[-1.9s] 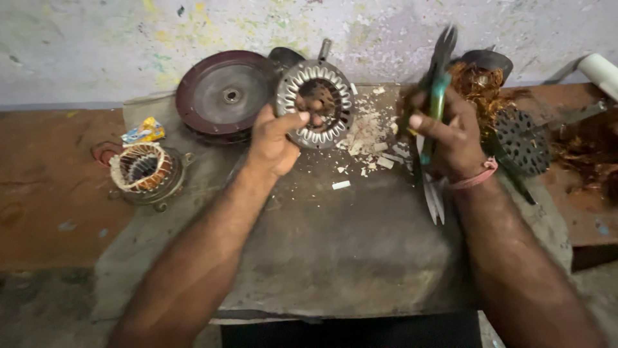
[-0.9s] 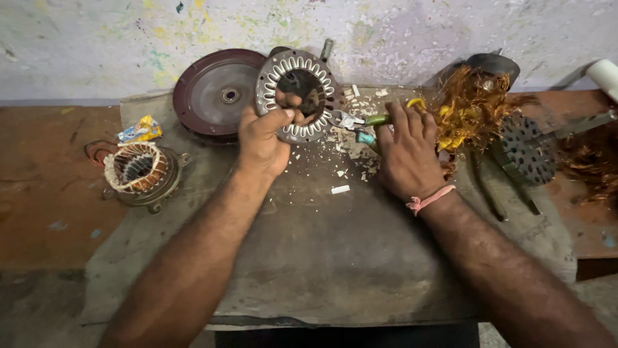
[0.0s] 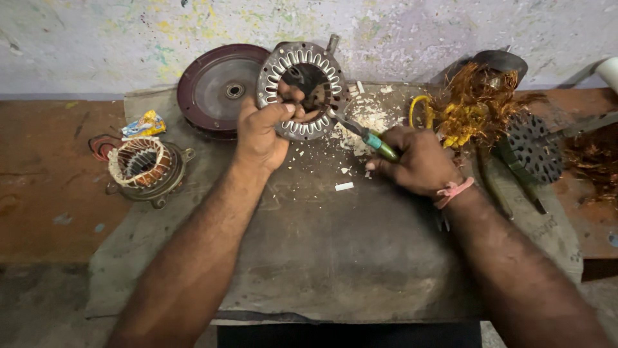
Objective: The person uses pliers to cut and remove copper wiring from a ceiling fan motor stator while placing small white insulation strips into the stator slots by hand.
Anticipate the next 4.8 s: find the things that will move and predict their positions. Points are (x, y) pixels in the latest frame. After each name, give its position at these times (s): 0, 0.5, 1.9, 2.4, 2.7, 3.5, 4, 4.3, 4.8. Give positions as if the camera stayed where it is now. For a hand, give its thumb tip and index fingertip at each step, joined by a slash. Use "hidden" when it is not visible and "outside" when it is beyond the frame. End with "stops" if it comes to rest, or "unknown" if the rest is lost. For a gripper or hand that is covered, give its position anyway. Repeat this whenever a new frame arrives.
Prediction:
stator ring with white slot insulation: (302, 91) (310, 105) (320, 122) (327, 127) stops
pliers with green and teal handles: (373, 141) (429, 110) (402, 116) (414, 119) stops
left hand: (288, 109)/(286, 89) (299, 107)/(302, 90) (308, 108)/(314, 113) (325, 135)/(332, 124) (319, 116)/(329, 109) (326, 123)/(332, 114) (323, 125)/(330, 115) (320, 129)/(321, 124) (320, 130)/(321, 125)
right hand: (368, 168)/(382, 155) (427, 123)/(433, 108) (388, 127)/(397, 114) (351, 137)/(353, 93) (344, 159)/(349, 83) (352, 151)/(352, 82) (351, 152)/(355, 91) (353, 150)/(354, 91) (346, 152)/(352, 95)

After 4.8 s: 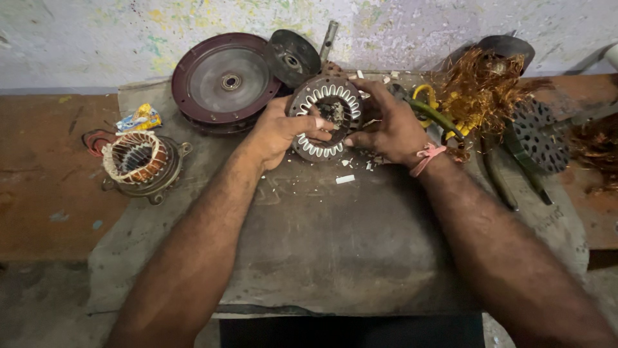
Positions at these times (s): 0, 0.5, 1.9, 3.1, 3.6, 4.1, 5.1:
stator ring with white slot insulation: (325, 118) (328, 120) (320, 119) (353, 136) (349, 137) (347, 138) (347, 130)
left hand: (320, 122)/(320, 116) (319, 125)/(321, 117) (316, 120)/(321, 116) (320, 104)/(341, 116) (328, 143)/(338, 136) (329, 136)/(331, 131) (319, 90)/(315, 74)
right hand: (346, 144)/(352, 85) (342, 150)/(350, 89) (359, 162)/(347, 142) (374, 127)/(374, 90) (373, 126)/(369, 94) (374, 128)/(369, 97) (356, 126)/(373, 99)

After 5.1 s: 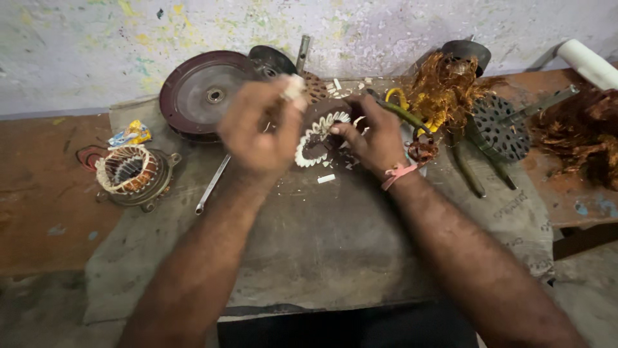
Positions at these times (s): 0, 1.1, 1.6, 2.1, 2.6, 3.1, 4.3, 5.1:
stator ring with white slot insulation: (326, 132) (313, 133) (310, 126) (309, 128) (308, 127) (304, 126) (303, 126) (332, 146)
left hand: (294, 97)/(288, 84) (310, 131)/(311, 127) (303, 113)/(307, 118) (303, 117)/(310, 110) (306, 123)/(311, 113) (297, 121)/(301, 114) (298, 123)/(301, 114) (318, 146)/(326, 138)
right hand: (334, 128)/(348, 103) (336, 138)/(339, 111) (334, 151)/(341, 98) (335, 149)/(341, 99) (334, 147)/(341, 99) (335, 146)/(336, 139) (338, 151)/(332, 140) (352, 137)/(348, 113)

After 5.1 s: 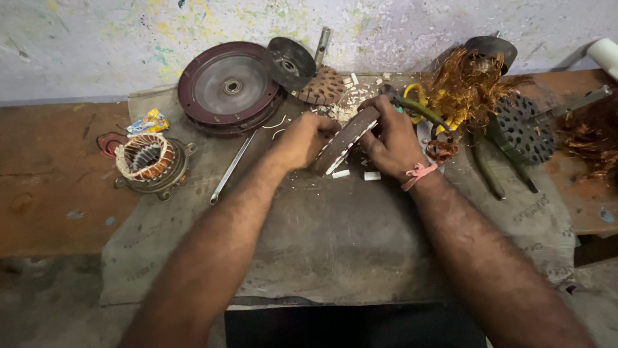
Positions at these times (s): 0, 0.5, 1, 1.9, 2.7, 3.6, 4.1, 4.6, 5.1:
stator ring with white slot insulation: (347, 141) (348, 142) (347, 141) (331, 124) (325, 120) stops
left hand: (332, 140)/(341, 132) (337, 140)/(338, 135) (325, 122)/(325, 115) (326, 106)/(325, 109) (319, 103)/(318, 105) stops
right hand: (368, 132)/(365, 107) (367, 133)/(364, 109) (368, 135)/(366, 108) (350, 126)/(371, 98) (355, 142)/(360, 101) (348, 140)/(354, 117) (349, 148)/(350, 141) (349, 147)/(349, 142) (353, 142)/(350, 134)

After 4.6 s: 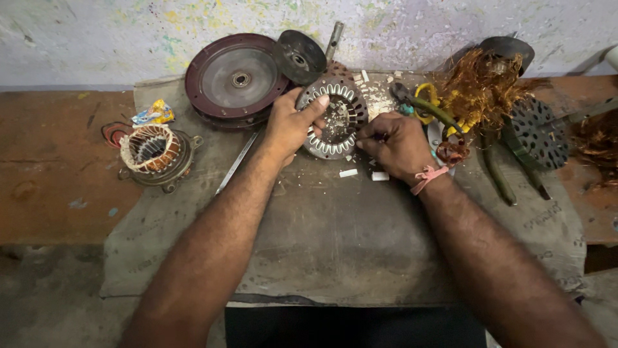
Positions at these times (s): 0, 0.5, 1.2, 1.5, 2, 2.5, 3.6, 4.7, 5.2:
stator ring with white slot insulation: (331, 118) (334, 116) (334, 116) (334, 116) (332, 115) (333, 116) (338, 113) (367, 130) (371, 133)
left hand: (327, 99)/(325, 101) (329, 99)/(328, 98) (330, 99)/(326, 100) (329, 99)/(327, 99) (326, 96)/(327, 99) (325, 96)/(324, 100) (340, 105)/(334, 101) (368, 146)/(355, 136) (359, 129)/(369, 129)
right hand: (360, 145)/(360, 140) (365, 140)/(362, 132) (361, 145)/(360, 139) (362, 142)/(361, 136) (362, 144)/(357, 134) (366, 152)/(358, 136) (373, 152)/(366, 140) (387, 122)/(391, 95) (390, 124)/(388, 97)

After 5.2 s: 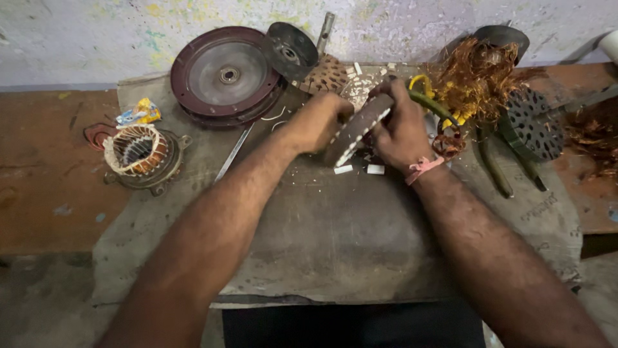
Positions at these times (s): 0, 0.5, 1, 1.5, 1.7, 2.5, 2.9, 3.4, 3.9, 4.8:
stator ring with white slot insulation: (360, 130) (358, 125) (357, 124) (360, 118) (353, 115) (345, 112) (337, 107) (332, 113) (340, 112) (336, 111)
left hand: (349, 126)/(358, 126) (341, 123)/(355, 123) (351, 106)/(365, 118) (353, 115)/(354, 121) (354, 114)/(352, 122) (342, 111)/(341, 114) (330, 107)/(338, 104) (322, 80)/(328, 99) (322, 77)/(332, 91) (327, 77)/(337, 89)
right hand: (380, 120)/(376, 92) (377, 119)/(382, 90) (374, 116)/(381, 88) (368, 112)/(383, 79) (366, 106)/(392, 67) (350, 132)/(362, 134) (409, 92)/(405, 95) (387, 111)/(402, 92) (361, 139)/(375, 75) (362, 138)/(371, 78)

